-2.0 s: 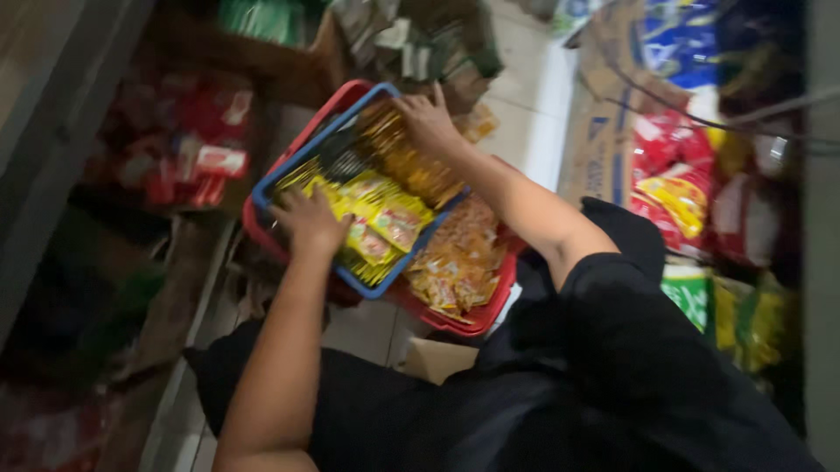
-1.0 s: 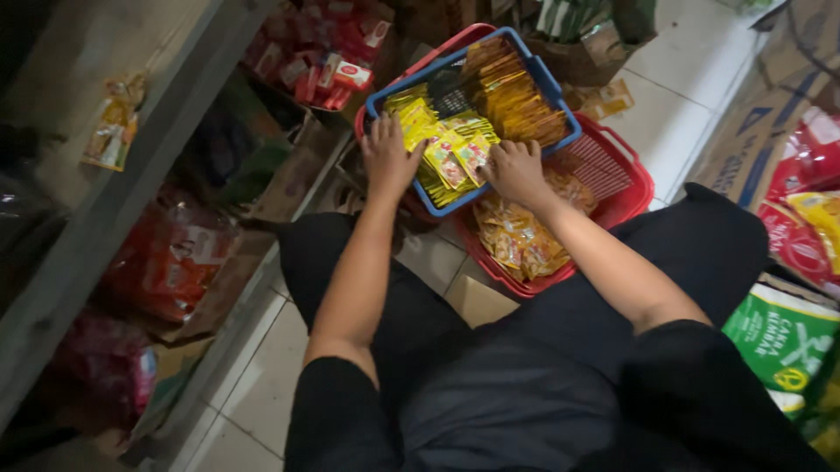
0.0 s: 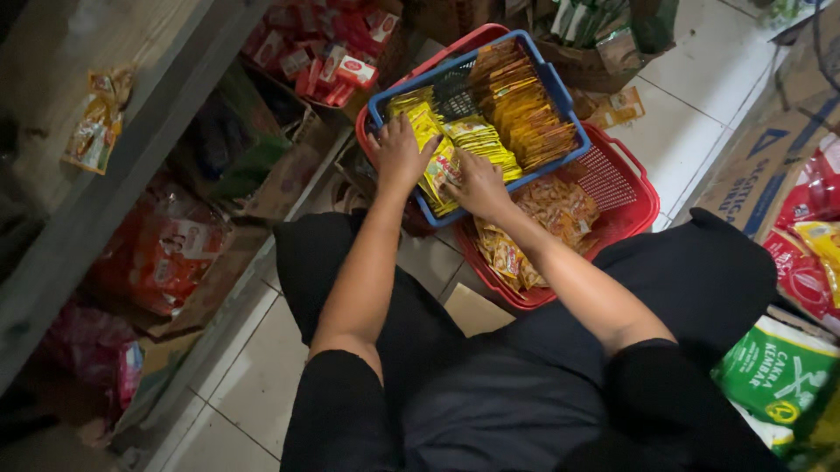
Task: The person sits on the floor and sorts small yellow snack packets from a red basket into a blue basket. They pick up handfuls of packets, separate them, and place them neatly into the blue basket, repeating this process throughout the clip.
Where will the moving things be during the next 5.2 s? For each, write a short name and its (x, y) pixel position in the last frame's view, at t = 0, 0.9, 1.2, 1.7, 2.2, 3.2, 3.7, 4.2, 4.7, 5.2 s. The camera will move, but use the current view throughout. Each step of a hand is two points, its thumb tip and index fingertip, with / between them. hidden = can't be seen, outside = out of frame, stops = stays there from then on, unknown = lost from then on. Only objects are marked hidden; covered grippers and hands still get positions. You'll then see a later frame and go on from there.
stack of bright yellow packets: (441, 170) (447, 156) (452, 160) (481, 81) (456, 91) hidden hidden (457, 100) stops
left hand: (437, 140)/(401, 113) (455, 169)/(435, 145) (456, 125)/(437, 117) (455, 146)/(429, 111) (455, 167)/(420, 126) (458, 175)/(443, 133) (549, 170)/(541, 131) (500, 146)/(484, 109) (490, 143)/(471, 100) (400, 150)/(375, 131)
right hand: (445, 187)/(460, 148) (441, 189)/(455, 146) (444, 183)/(447, 158) (480, 101)/(490, 77) (470, 111)/(457, 80) unknown

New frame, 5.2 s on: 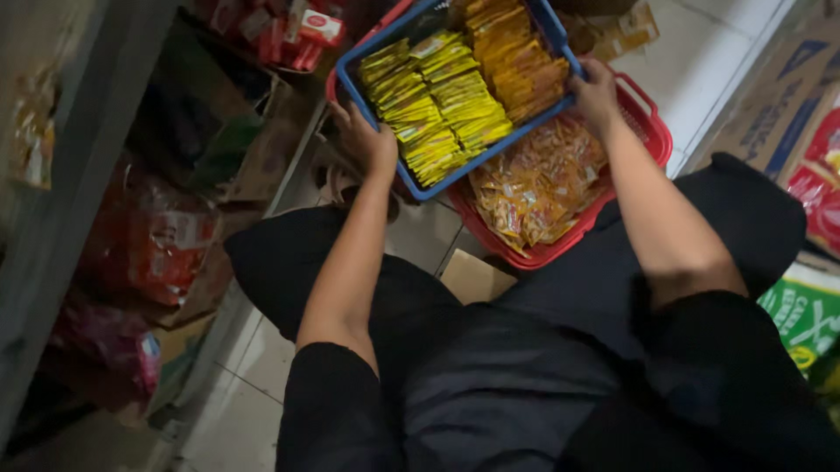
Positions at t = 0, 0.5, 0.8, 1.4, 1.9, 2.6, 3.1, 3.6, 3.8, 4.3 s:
blue plastic basket: (457, 81) (409, 101) (422, 101) (429, 112) (411, 117) (429, 107) stops
red plastic basket: (445, 79) (419, 92) (427, 98) (429, 114) (408, 120) (423, 112) stops
left hand: (379, 115)/(349, 96) (325, 157)/(295, 142) (339, 150)/(313, 135) (355, 145)/(331, 132) (341, 142)/(312, 121) (501, 231)/(515, 210) (474, 250)/(471, 210) (474, 248)/(469, 211) stops
right hand: (568, 79)/(567, 63) (513, 110)/(515, 74) (523, 106)/(527, 72) (537, 108)/(541, 80) unknown

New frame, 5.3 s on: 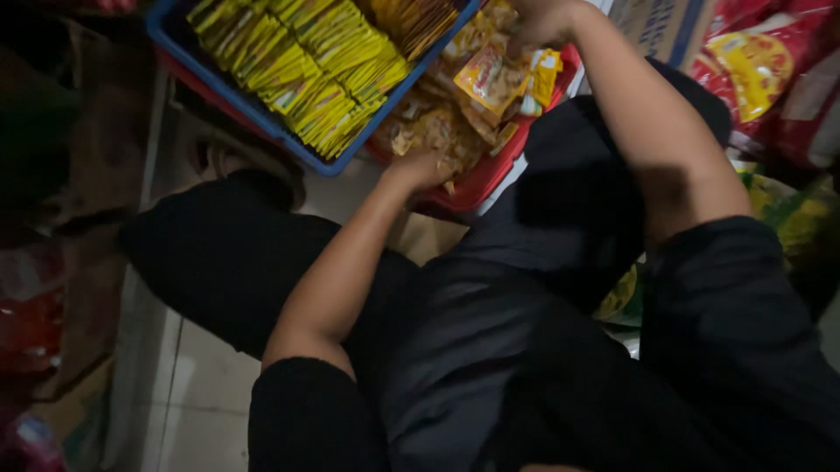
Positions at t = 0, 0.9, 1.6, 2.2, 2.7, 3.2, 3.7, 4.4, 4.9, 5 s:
bunch of orange-yellow Masako packets: (488, 81) (495, 123) (478, 113) (484, 98) (473, 98) (473, 96) (459, 98) (467, 80) (456, 58) (454, 54)
left hand: (452, 174)/(439, 163) (470, 124)/(469, 96) (445, 113)/(440, 78) (433, 95)/(429, 72) (424, 97)/(435, 84) (437, 98)/(435, 69) (432, 94)/(427, 61) (435, 95)/(436, 73) (409, 77)/(411, 45) (409, 77)/(410, 43)
right hand: (513, 54)/(518, 37) (509, 107)/(486, 65) (507, 91)/(518, 17) (549, 34)/(555, 15) (568, 32)/outside (530, 36)/(540, 13) (494, 78)/(514, 28) (519, 57)/(512, 23) (554, 19)/outside (537, 31)/(529, 9)

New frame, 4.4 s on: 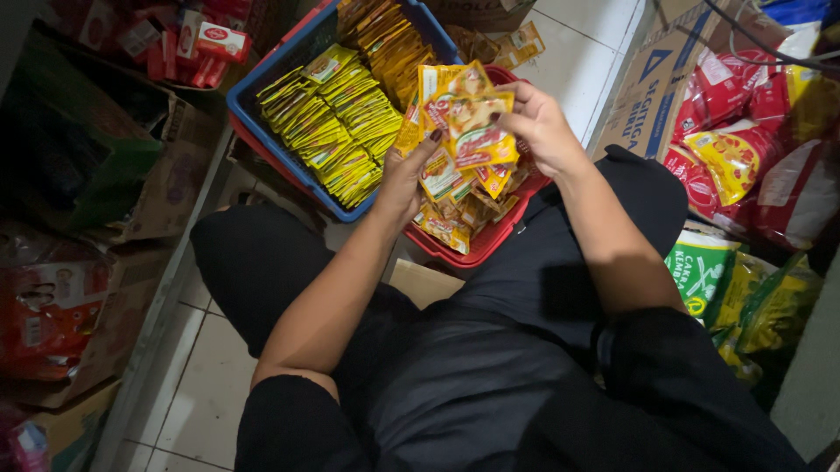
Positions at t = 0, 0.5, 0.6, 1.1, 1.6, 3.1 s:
bunch of orange-yellow Masako packets: (459, 131) (451, 115) (450, 113) (470, 110) (473, 123) (446, 120)
left hand: (434, 140)/(437, 126) (414, 122)/(418, 104) (414, 123)/(418, 102) (429, 136)/(429, 121) (441, 137)/(440, 117) (421, 130)/(415, 112)
right hand: (498, 116)/(493, 94) (525, 94)/(519, 81) (513, 101)/(508, 87) (545, 79)/(536, 61) (505, 92)/(504, 81) (487, 112)/(501, 78)

